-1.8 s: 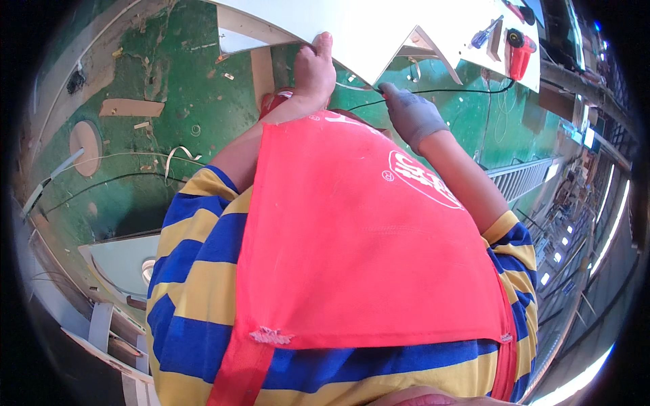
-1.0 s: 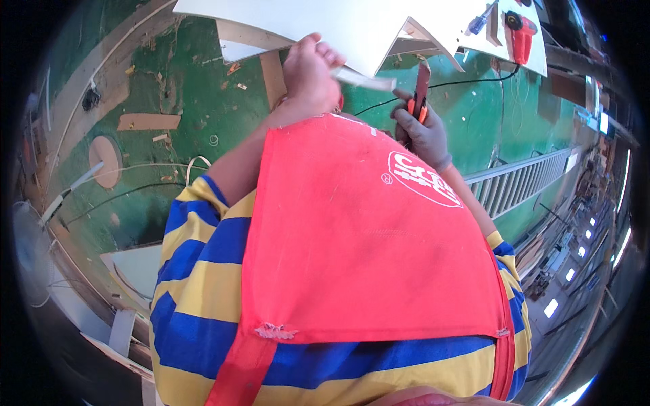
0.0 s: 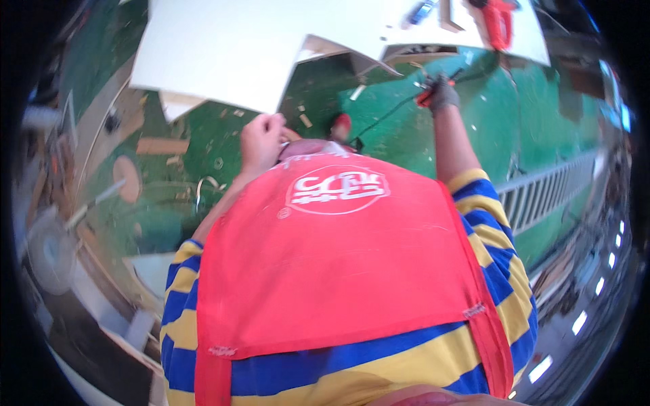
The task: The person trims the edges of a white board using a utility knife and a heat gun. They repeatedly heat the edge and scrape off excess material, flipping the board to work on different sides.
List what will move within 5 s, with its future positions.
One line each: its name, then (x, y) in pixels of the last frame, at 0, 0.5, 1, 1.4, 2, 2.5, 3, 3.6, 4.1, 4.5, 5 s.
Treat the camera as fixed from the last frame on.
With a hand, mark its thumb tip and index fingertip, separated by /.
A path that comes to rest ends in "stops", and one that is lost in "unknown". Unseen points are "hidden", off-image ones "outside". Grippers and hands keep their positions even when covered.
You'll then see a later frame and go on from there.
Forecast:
orange and black utility knife: (431, 91) (334, 117) (315, 109) (301, 103) (352, 124) (390, 143) (401, 144) (398, 142) (372, 79) (364, 75) (362, 76)
left hand: (281, 118)/(283, 127) (198, 104)/(170, 94) (221, 71)/(193, 57) unknown
right hand: (440, 74)/(431, 76) (345, 130)/(336, 118) (313, 112)/(308, 102) (315, 110)/(311, 100) (319, 113)/(314, 101) (385, 116)/(382, 114) (412, 124)/(402, 118) (403, 128)/(398, 122) (362, 102)/(369, 97) (351, 98)/(357, 91) (350, 98)/(355, 95)

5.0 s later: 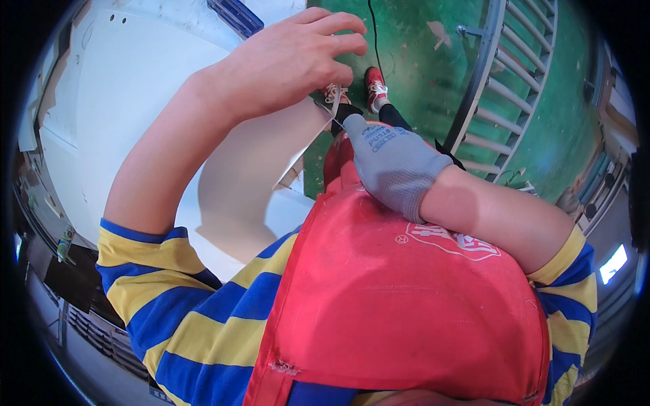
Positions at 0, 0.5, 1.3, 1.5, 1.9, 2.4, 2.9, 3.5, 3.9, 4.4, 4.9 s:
orange and black utility knife: (333, 117) (330, 117) (362, 134) (369, 138) (453, 108) (473, 124) (385, 168) (364, 188) (365, 179) (369, 154) (350, 134)
white edge banding offcut: (336, 100) (335, 102) (334, 97) (336, 85) (434, 76) hidden hidden hidden hidden hidden hidden
left hand: (316, 76)/(344, 75) (314, 77)/(346, 77) (306, 77)/(334, 75) (297, 70)/(325, 64) (414, 87)/(420, 86) (392, 65)/(379, 47) (227, 208)/(201, 212) (231, 198)/(204, 209) (232, 188)/(203, 199) (246, 165)/(213, 176) (248, 164)/(214, 175)
right hand: (362, 156)/(358, 140) (363, 150)/(357, 137) (350, 147)/(347, 130) (376, 129)/(371, 106) (445, 85)/(438, 79) (465, 122)/(458, 98) (402, 176)/(383, 161) (374, 195)/(359, 184) (376, 183)/(361, 174) (380, 158)/(364, 147) (359, 141)/(347, 128)

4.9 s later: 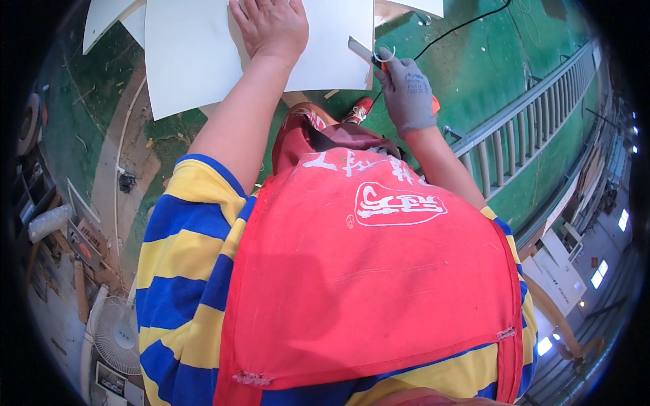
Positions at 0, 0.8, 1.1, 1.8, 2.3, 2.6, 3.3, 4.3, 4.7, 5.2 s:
orange and black utility knife: (377, 61) (385, 16) (389, 7) (430, 60) (391, 65) (400, 65) (407, 55) (378, 48) (354, 51) (346, 54)
thin curled white shaving: (385, 58) (371, 27) (366, 17) (317, 37) (317, 37) (317, 37) (317, 37) (317, 37) (317, 37) (317, 44)
left hand: (292, 1)/outside (293, 1)/outside outside outside unknown
right hand: (377, 72)/(380, 55) (377, 19)/(393, 17) (377, 12)/(394, 10) (434, 39)/(419, 34) (394, 63)/(383, 60) (403, 61)/(389, 57) (407, 40)/(392, 41) (376, 35)/(362, 41) (354, 40)/(342, 46) (340, 43)/(331, 53)

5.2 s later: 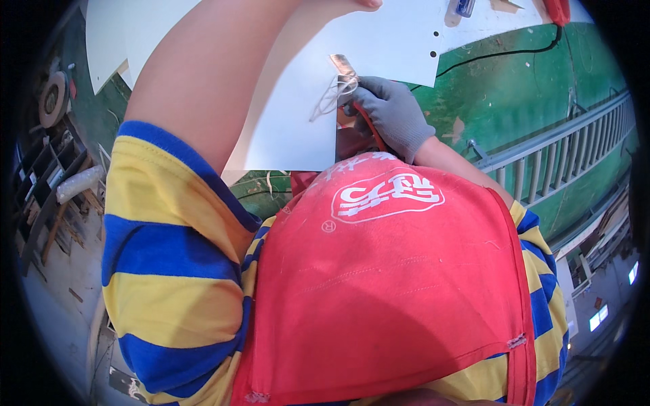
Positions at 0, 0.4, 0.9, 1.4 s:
orange and black utility knife: (356, 100) (384, 97) (419, 87) (360, 74)
left hand: (367, 11)/outside (363, 5)/outside (256, 54)/(232, 24) (257, 57)/(226, 37)
right hand: (351, 92)/(345, 95) (379, 92)/(369, 83) (418, 87)/(409, 68) (363, 86)/(361, 66)

